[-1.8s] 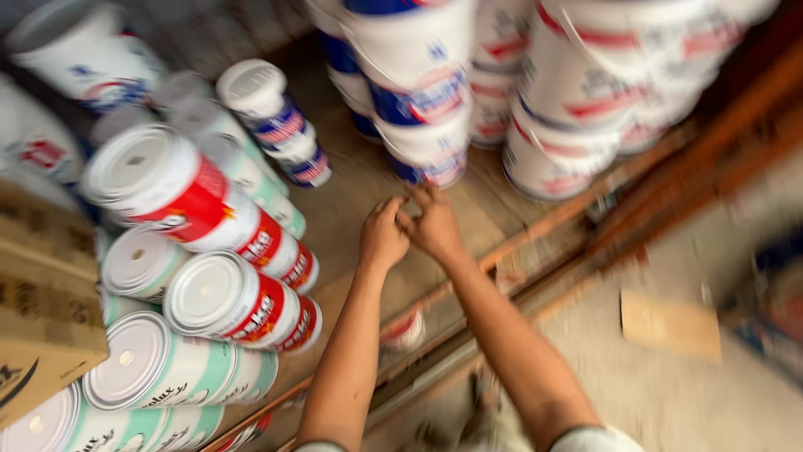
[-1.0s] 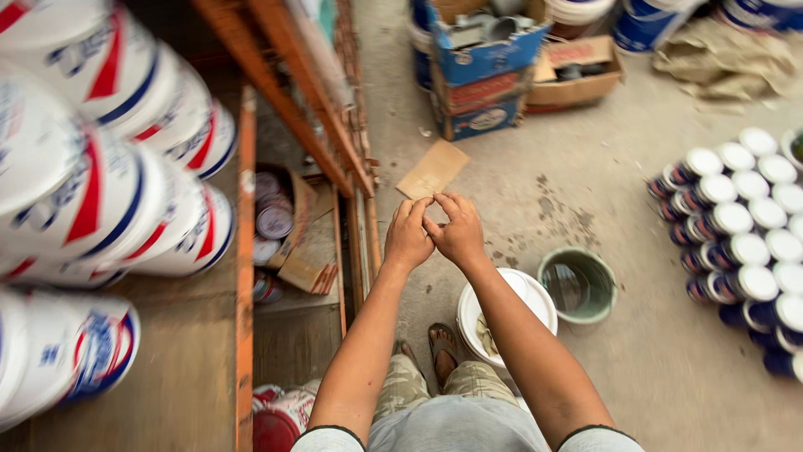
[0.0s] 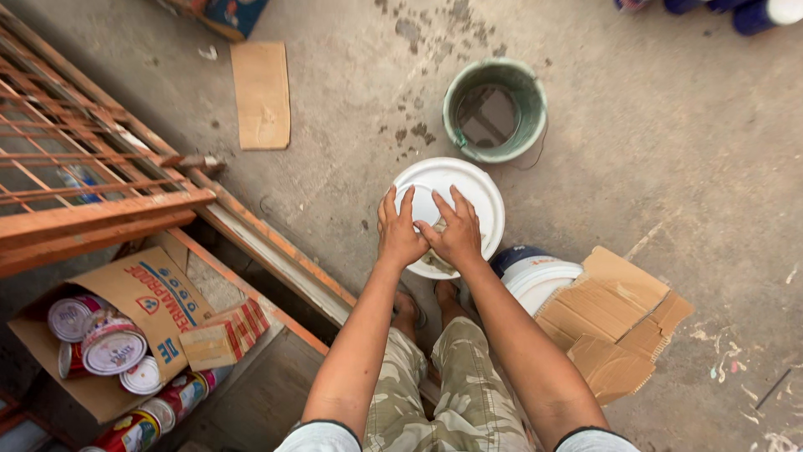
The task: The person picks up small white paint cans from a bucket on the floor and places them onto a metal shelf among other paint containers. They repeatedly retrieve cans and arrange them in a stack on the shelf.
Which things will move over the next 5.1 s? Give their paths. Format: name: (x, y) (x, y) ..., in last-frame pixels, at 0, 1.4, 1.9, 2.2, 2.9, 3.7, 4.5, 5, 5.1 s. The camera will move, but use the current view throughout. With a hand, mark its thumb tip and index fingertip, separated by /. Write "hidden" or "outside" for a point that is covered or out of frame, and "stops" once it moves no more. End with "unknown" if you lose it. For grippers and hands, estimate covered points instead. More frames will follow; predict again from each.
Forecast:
small blue-labelled paint can with white lid: (423, 210) (348, 166) outside hidden outside outside outside outside outside
left hand: (425, 233)/(411, 190) (377, 195)/(321, 140) unknown
right hand: (417, 224)/(433, 193) (342, 189)/(358, 137) outside unknown

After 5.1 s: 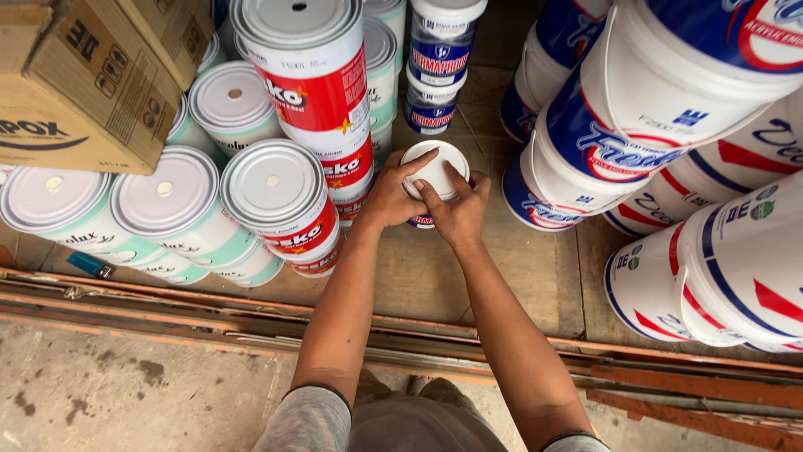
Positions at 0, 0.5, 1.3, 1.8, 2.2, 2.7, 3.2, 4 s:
small blue-labelled paint can with white lid: (433, 178) (435, 162) stops
small blue-labelled paint can with white lid: (443, 38) (443, 38) (442, 8) (445, 9) (444, 14) (442, 11) (464, 50) (519, 179)
left hand: (434, 207)/(437, 150) (430, 190)/(438, 130) (454, 70)/outside (446, 35)/outside (443, 44)/(439, 4) (444, 32)/outside (458, 74)/(461, 34) (520, 188)/(522, 158)
right hand: (420, 186)/(450, 164) (420, 168)/(451, 146) (448, 49)/(480, 14) (432, 25)/outside (442, 31)/(455, 0) (433, 25)/outside (456, 66)/(487, 36) (507, 184)/(547, 169)

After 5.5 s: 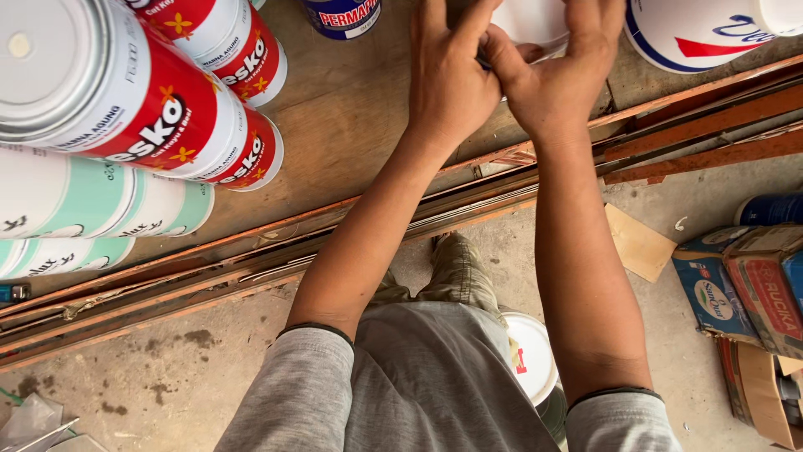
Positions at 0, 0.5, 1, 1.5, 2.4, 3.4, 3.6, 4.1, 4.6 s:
small blue-labelled paint can with white lid: (343, 15) (343, 15) outside outside outside outside outside outside outside
small blue-labelled paint can with white lid: (527, 28) (525, 6) stops
left hand: (537, 40)/outside outside outside (331, 1)/outside outside outside outside outside outside
right hand: (488, 26)/outside outside outside outside outside outside outside outside outside

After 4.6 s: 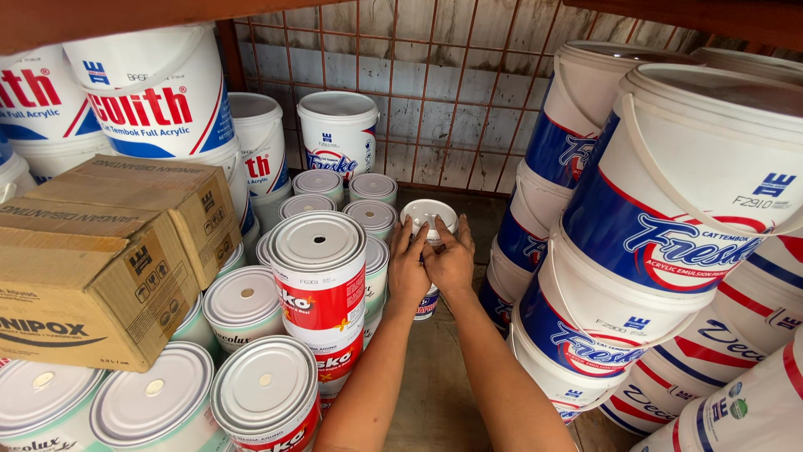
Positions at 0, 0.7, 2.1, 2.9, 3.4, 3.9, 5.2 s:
small blue-labelled paint can with white lid: (428, 231) (428, 236) (421, 242) (422, 241) (423, 246) (411, 256) (411, 256)
small blue-labelled paint can with white lid: (427, 303) (427, 303) (411, 297) (413, 294) (415, 298) (405, 299) (405, 299)
left hand: (425, 247)/(426, 224) (427, 258)/(415, 236) (420, 297)/(391, 270) (416, 290)/(390, 268) (421, 304)/(423, 294) (452, 337)/(453, 326) (512, 421)/(507, 378)
right hand: (427, 245)/(437, 217) (445, 249)/(462, 235) (430, 270)/(436, 276) (425, 277)/(441, 275) (422, 296)/(442, 284) (434, 327)/(461, 306) (509, 405)/(540, 389)

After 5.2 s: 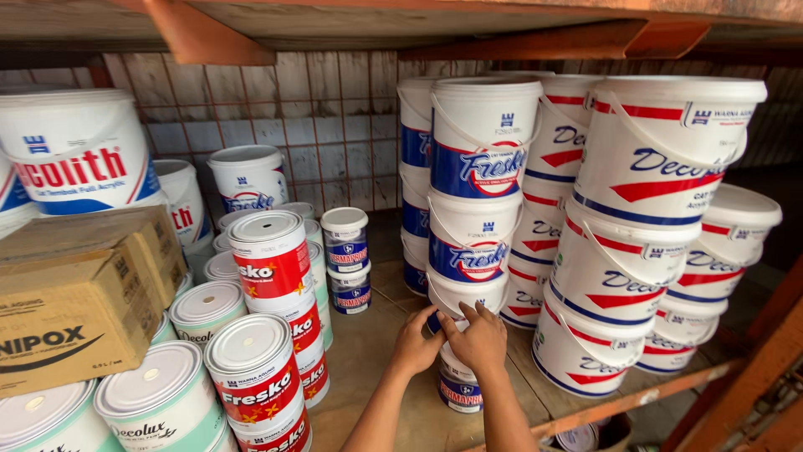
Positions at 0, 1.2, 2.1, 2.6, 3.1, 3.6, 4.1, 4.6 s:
small blue-labelled paint can with white lid: (460, 374) (471, 373) (373, 329) (360, 325) (366, 326) (391, 308) (389, 302) (390, 296)
left hand: (447, 325)/(437, 305) (470, 379)/(459, 335) (370, 328)/(355, 296) (359, 328)/(340, 299) (364, 324)/(350, 301) (386, 303)/(377, 284) (382, 309)/(360, 294) (387, 316)/(376, 311)
right hand: (441, 315)/(460, 303) (467, 363)/(495, 344) (362, 323)/(385, 298) (355, 317)/(373, 295) (359, 317)/(377, 296) (379, 296)/(404, 282) (380, 297)/(414, 283) (374, 305)/(398, 297)

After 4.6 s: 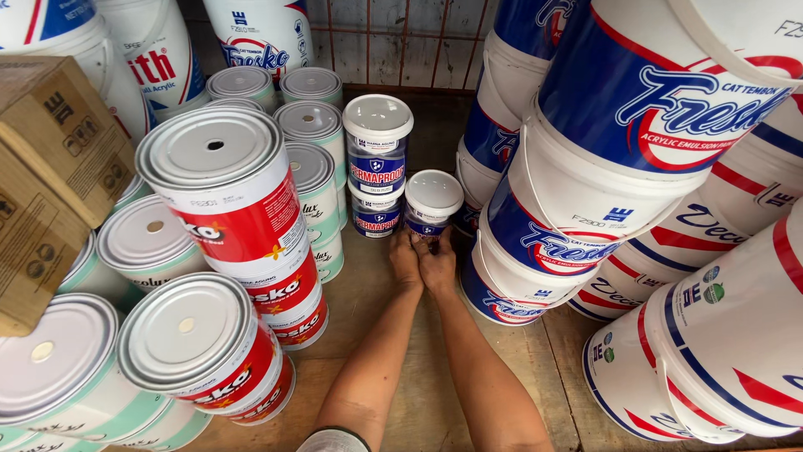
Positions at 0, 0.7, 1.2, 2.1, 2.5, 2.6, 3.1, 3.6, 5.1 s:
left hand: (422, 235)/(411, 226) (428, 226)/(410, 215) (433, 228)/(408, 214) (419, 236)/(407, 218) (431, 246)/(416, 221) (433, 250)/(416, 223) (429, 228)/(433, 190) (432, 240)/(433, 212) (433, 261)/(427, 218)
right hand: (409, 233)/(440, 224) (417, 220)/(450, 209) (411, 226)/(451, 209) (413, 237)/(449, 219) (426, 239)/(453, 226) (428, 243)/(456, 226) (430, 217)/(448, 192) (433, 235)/(451, 210) (429, 256)/(440, 214)

